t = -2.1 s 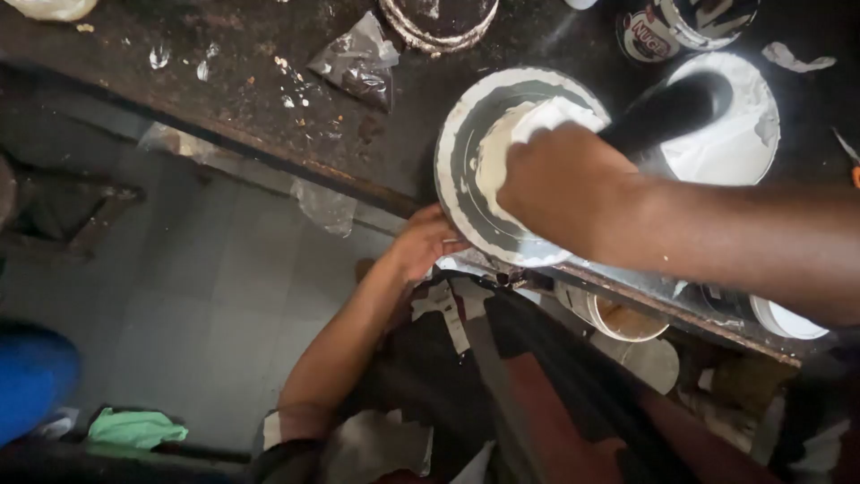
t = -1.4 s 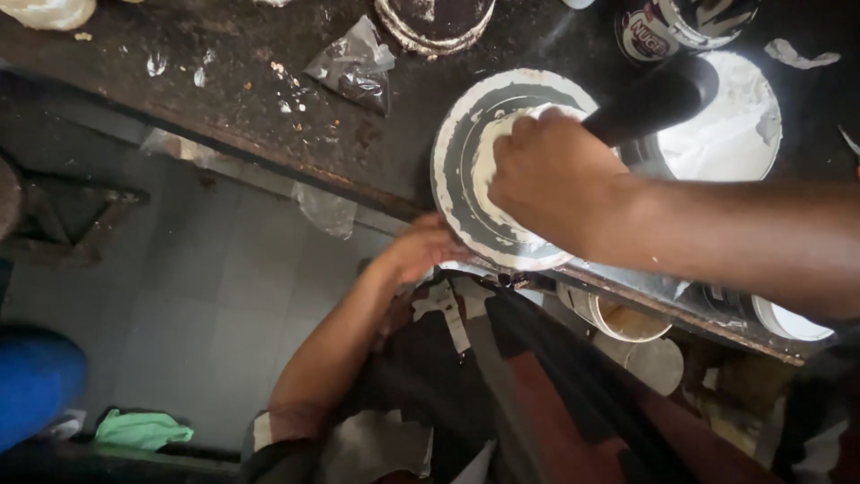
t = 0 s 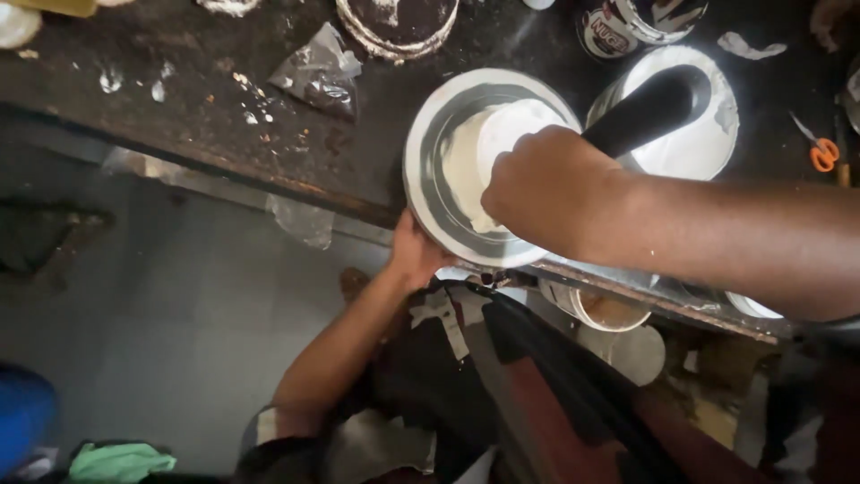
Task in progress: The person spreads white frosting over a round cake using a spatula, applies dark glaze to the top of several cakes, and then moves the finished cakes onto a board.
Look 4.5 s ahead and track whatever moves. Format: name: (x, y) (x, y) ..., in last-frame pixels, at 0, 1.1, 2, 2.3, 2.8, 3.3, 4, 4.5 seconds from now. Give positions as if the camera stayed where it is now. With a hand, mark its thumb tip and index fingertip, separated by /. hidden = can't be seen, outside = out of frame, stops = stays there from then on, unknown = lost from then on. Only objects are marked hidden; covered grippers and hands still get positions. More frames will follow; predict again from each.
round grey cake turntable: (500, 167) (505, 166) (510, 172) (515, 167) (522, 170) (496, 157) (441, 125) (442, 96)
white frosted round cake: (503, 151) (511, 152) (517, 162) (521, 157) (522, 165) (515, 155) (466, 107) (480, 59)
long metal spatula with black handle: (571, 156) (586, 155) (602, 166) (617, 161) (620, 160) (633, 202) (593, 224) (530, 170)
left hand: (405, 198)/(457, 211) (373, 177)/(435, 172) (386, 180)/(443, 186) (388, 171)/(451, 173) (389, 166)/(447, 167) (388, 146)/(426, 148) (382, 44)/(384, 63) (394, 210)/(395, 205)
right hand: (557, 213)/(546, 211) (556, 205)/(542, 206) (558, 212)/(533, 217) (556, 210)/(525, 218) (548, 220)/(540, 220) (672, 229)/(641, 204) (589, 264)/(586, 253) (528, 184)/(529, 164)

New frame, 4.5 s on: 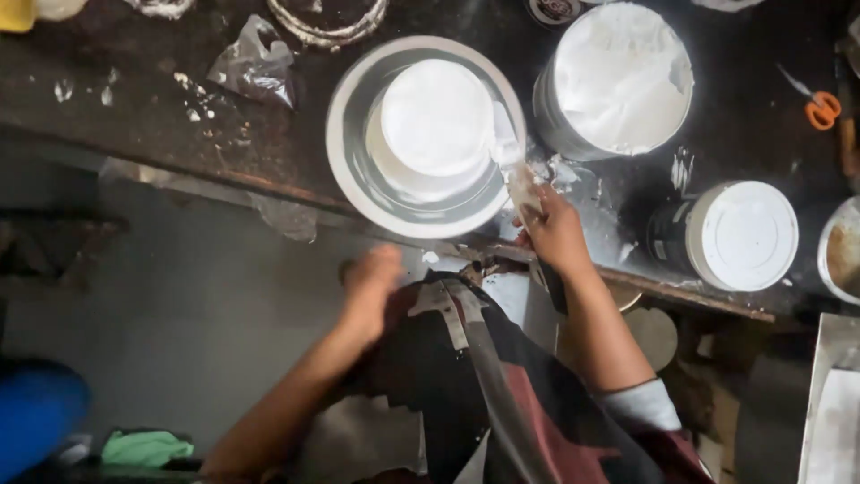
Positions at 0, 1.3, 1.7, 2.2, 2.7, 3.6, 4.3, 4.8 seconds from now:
round grey cake turntable: (426, 137) (483, 175) (487, 181) (503, 177) (514, 169) (522, 179) (493, 178) (447, 172)
white frosted round cake: (433, 124) (492, 160) (491, 159) (506, 151) (519, 146) (528, 158) (503, 162) (459, 158)
long metal spatula with black handle: (527, 202) (686, 253) (398, 265) (319, 224) (306, 207) (303, 217) (343, 236) (682, 197)
left hand: (391, 260)/(393, 252) (422, 232)/(435, 226) (512, 269)/(531, 259) (434, 225)/(481, 217) (386, 207)/(435, 186) (431, 209)/(472, 193) (403, 204)/(450, 194) (356, 200)/(383, 188)
right hand: (526, 217)/(526, 196) (666, 242)/(664, 226) (489, 232)/(491, 230) (501, 219)/(498, 223) (509, 213)/(509, 217) (498, 208)/(496, 220) (486, 220)/(489, 227) (670, 197)/(688, 206)

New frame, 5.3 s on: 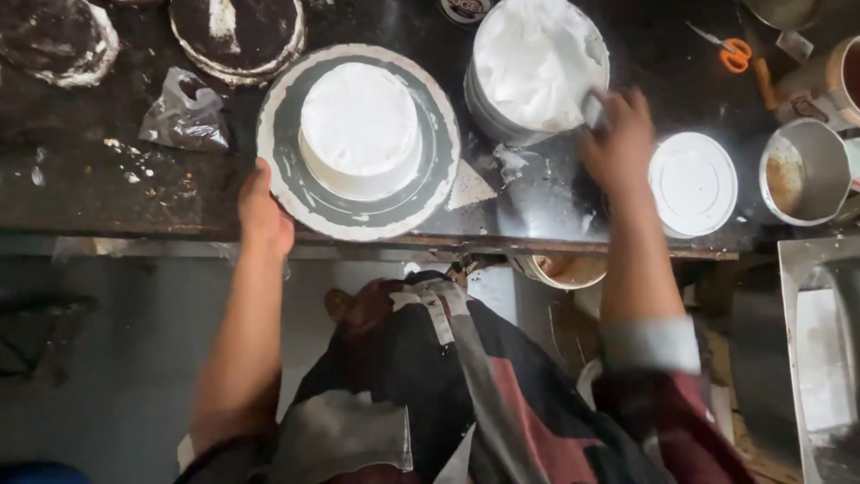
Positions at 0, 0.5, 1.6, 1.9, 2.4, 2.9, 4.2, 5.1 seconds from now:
round grey cake turntable: (357, 142) (374, 155) (355, 144) (373, 142) (378, 128) (390, 129) (384, 134) (390, 137)
white frosted round cake: (359, 125) (374, 139) (355, 127) (376, 129) (380, 113) (391, 114) (382, 123) (388, 125)
long metal spatula with black handle: (586, 102) (567, 66) stops
white triangular cake scraper: (469, 188) (478, 199) (461, 136) (439, 135) (431, 132) (441, 139) (434, 148) (436, 153)
left hand: (258, 162)/(278, 154) (273, 142)/(289, 144) (249, 130)/(276, 133) (318, 244)/(313, 233) (273, 136)/(254, 142) (335, 193)/(330, 193) (407, 258)/(415, 266) (343, 214)/(354, 222)
right hand: (583, 131)/(597, 95) (474, 218)/(500, 189) (489, 169)/(488, 166) (464, 167)/(466, 160) (448, 170)/(449, 158) (455, 177)/(454, 162) (444, 186)/(446, 170) (450, 195)/(451, 178)

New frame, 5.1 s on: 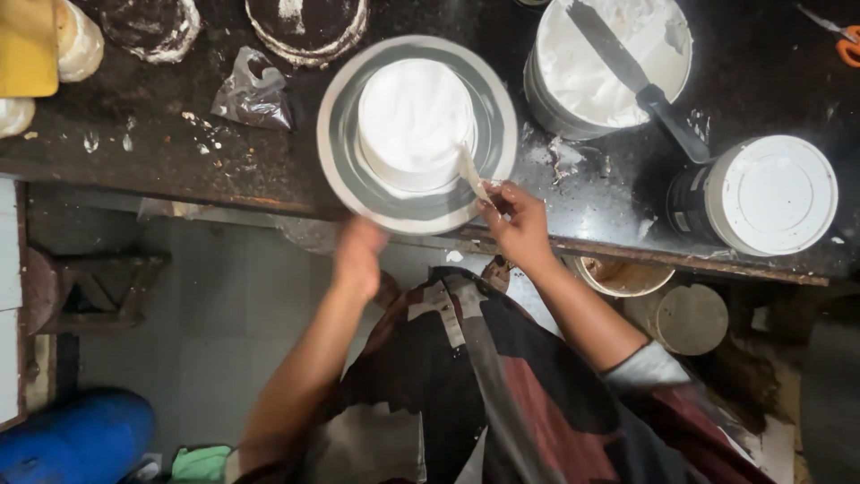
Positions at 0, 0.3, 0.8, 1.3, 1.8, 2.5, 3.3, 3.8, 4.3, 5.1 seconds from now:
round grey cake turntable: (417, 134) (418, 133) (412, 133) (416, 134) (414, 132) (411, 135) (418, 139) (415, 121) (413, 118) (400, 115)
white frosted round cake: (415, 121) (419, 119) (413, 120) (419, 122) (414, 120) (412, 120) (419, 122) (415, 105) (410, 103) (399, 102)
white triangular cake scraper: (472, 172) (475, 171) (470, 172) (474, 169) (468, 174) (460, 191) (523, 151) (487, 151) (483, 148) (474, 148)
left hand: (367, 215)/(378, 222) (338, 199)/(352, 192) (413, 249)/(414, 249) (372, 215)/(381, 209) (393, 233)/(399, 231) (412, 272)/(408, 245) (321, 108)/(317, 109) (346, 190)/(343, 190) (412, 225)/(403, 202) (412, 252)/(411, 239)
right hand: (481, 205)/(482, 186) (484, 206)/(484, 189) (482, 206)/(480, 190) (480, 205)/(478, 196) (473, 206)/(475, 201) (483, 222)/(475, 213) (535, 187)/(536, 183) (488, 186)/(485, 178) (476, 187)/(474, 175) (472, 190)/(469, 178)

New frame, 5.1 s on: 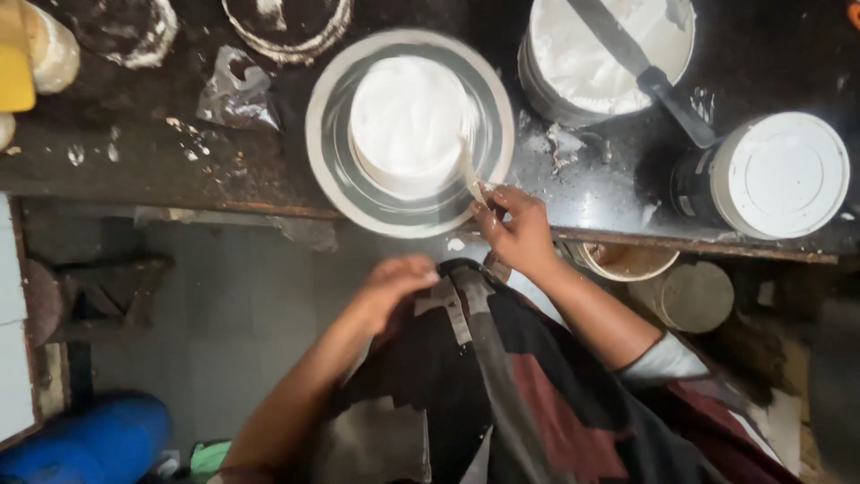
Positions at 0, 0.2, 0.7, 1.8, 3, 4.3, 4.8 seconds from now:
round grey cake turntable: (410, 133) (408, 135) (395, 144) outside outside outside (472, 246)
white frosted round cake: (408, 121) (405, 122) (392, 128) (481, 480) (481, 480) (481, 480) (480, 232)
long metal spatula with black handle: (638, 65) (638, 65) (638, 65) (742, 234) (544, 287) (553, 256) (600, 256)
white triangular cake scraper: (470, 175) (463, 191) (549, 138) (595, 386) stops
left hand: (422, 270)/(423, 256) (385, 250)/(372, 229) (340, 244)/(338, 221) (633, 337)/(608, 261) (478, 330)/(462, 309) (513, 314)/(489, 289) (399, 250)/(403, 251)
right hand: (480, 210)/(478, 197) (489, 224)/(484, 217) (568, 183)/(564, 181) (633, 260)/(650, 226) (564, 244)/(552, 225) (545, 274)/(557, 232) (615, 258)/(616, 235)

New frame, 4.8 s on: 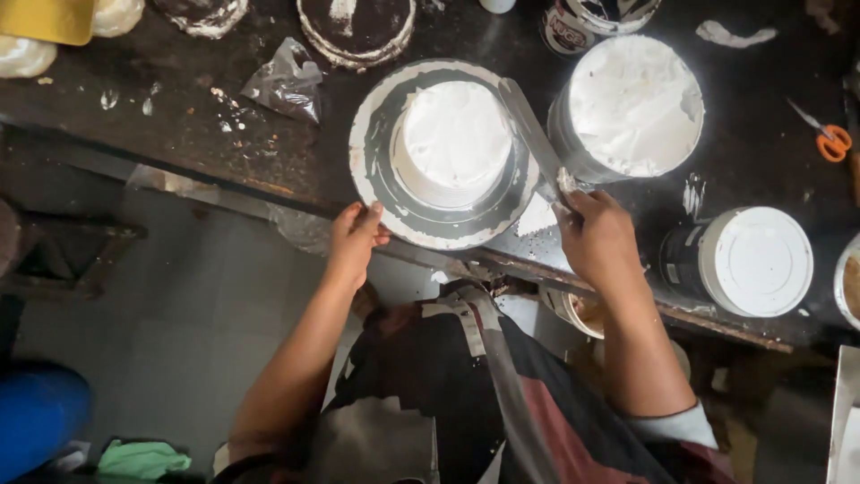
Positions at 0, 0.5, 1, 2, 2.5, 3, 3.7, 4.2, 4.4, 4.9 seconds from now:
round grey cake turntable: (445, 155) (434, 160) (434, 160) (440, 150) (439, 152) (439, 152) (452, 152) (464, 158) (463, 157) (421, 163)
long metal spatula with black handle: (544, 156) (506, 152) (606, 233) (528, 148) (505, 146) (611, 222) (565, 146) (524, 160) (478, 173) (597, 307)
left hand: (377, 205)/(381, 210) (457, 273)/(445, 232) (472, 286)/(454, 271) (391, 214)/(389, 209) (427, 245)/(396, 242) (480, 257)/(455, 244) (405, 214)/(406, 211) (415, 222)/(409, 214) (426, 240)/(423, 241) (516, 326)/(495, 299)
right hand: (564, 213)/(566, 194) (501, 195)/(495, 187) (744, 159)/(748, 135) (541, 195)/(550, 177) (515, 177)/(504, 159) (738, 160)/(743, 146) (578, 204)/(582, 179) (543, 209)/(553, 193) (502, 211)/(490, 191) (687, 194)/(698, 174)

